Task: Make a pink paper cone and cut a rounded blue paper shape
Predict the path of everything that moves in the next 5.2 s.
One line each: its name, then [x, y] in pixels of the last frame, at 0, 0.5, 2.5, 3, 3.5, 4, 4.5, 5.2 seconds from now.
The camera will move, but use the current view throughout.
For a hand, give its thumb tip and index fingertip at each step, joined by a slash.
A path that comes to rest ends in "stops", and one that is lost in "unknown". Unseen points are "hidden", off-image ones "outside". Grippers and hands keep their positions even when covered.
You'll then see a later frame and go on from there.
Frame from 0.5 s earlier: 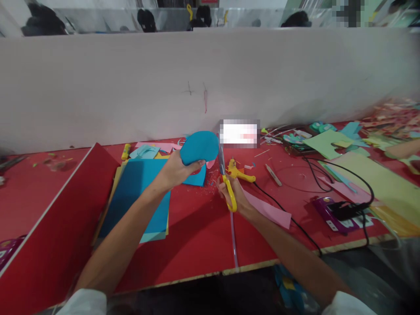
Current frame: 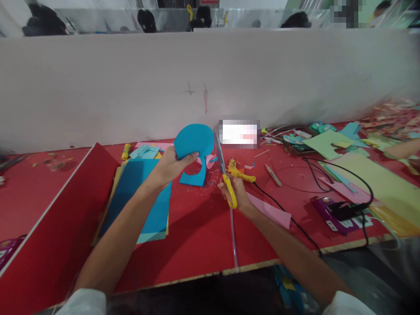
left hand: [202, 153]/[198, 154] [201, 152]/[194, 156] [202, 150]/[199, 156] [205, 156]/[197, 160] [202, 155]/[198, 157] [197, 148]/[193, 143] [190, 143]/[183, 140] [194, 151]/[189, 140]

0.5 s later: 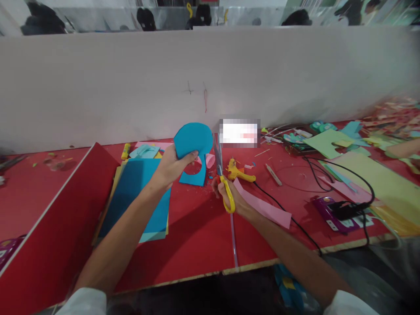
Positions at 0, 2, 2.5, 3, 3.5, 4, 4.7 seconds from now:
left hand: [200, 151]/[194, 155] [201, 150]/[198, 155] [205, 156]/[197, 160] [202, 155]/[197, 157] [197, 147]/[192, 142] [190, 142]/[182, 139] [193, 150]/[188, 139]

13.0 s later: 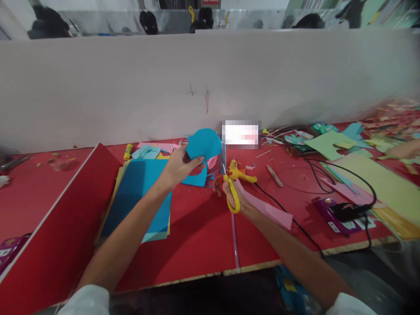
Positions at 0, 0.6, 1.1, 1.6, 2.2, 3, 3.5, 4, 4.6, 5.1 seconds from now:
folded blue paper shape: [203, 144] [203, 143] [201, 140] [202, 143] [203, 145] [200, 147] [192, 138] [197, 146] stops
left hand: [208, 157]/[203, 156] [207, 155]/[201, 156] [202, 151]/[197, 150] unknown
right hand: [223, 180]/[214, 188] [223, 180]/[222, 189] [221, 180]/[223, 190] [221, 179]/[221, 187] [222, 179]/[220, 187] unknown

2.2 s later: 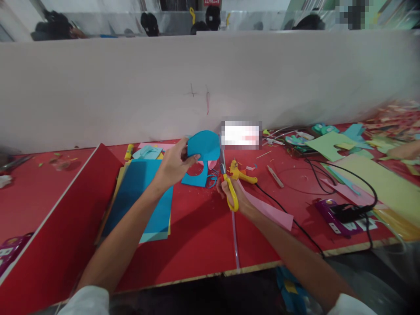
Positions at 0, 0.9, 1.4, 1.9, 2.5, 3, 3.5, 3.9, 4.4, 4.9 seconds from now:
scissors with yellow and red handles: [226, 176] [226, 174] [226, 174] [225, 175] [224, 177] [225, 176] [197, 199] [193, 214] stops
folded blue paper shape: [203, 145] [201, 147] [193, 139] [198, 147] [200, 149] [199, 149] [199, 137] [214, 155] [215, 163] [215, 164]
left hand: [203, 156]/[192, 153] [195, 153]/[192, 142] [188, 144]/[184, 137] [192, 149]/[190, 144] [193, 151]/[193, 142] [192, 150]/[192, 142] [190, 144]/[183, 142] [208, 159]/[203, 162] [206, 165]/[202, 156] [208, 168]/[204, 159]

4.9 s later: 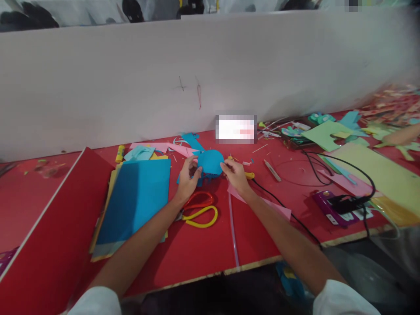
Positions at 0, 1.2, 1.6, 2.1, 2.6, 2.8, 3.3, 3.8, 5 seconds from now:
folded blue paper shape: [210, 162] [215, 168] [210, 162] [210, 167] [218, 164] [217, 167] [213, 159] [213, 159] [213, 177]
left hand: [202, 167]/[198, 158] [202, 167]/[205, 169] [202, 169]/[202, 160] [202, 167]/[201, 161] [221, 184]/[212, 157] [221, 182]/[213, 156] [193, 159]/[194, 150] [187, 157]/[200, 156] [203, 167]/[206, 168]
right hand: [219, 162]/[224, 171] [230, 157]/[221, 164] [220, 163]/[222, 166] [214, 171]/[214, 162] [213, 169]/[222, 168] [213, 170]/[221, 172] [227, 159]/[228, 157] [228, 158]/[228, 156] [219, 170]/[216, 173]

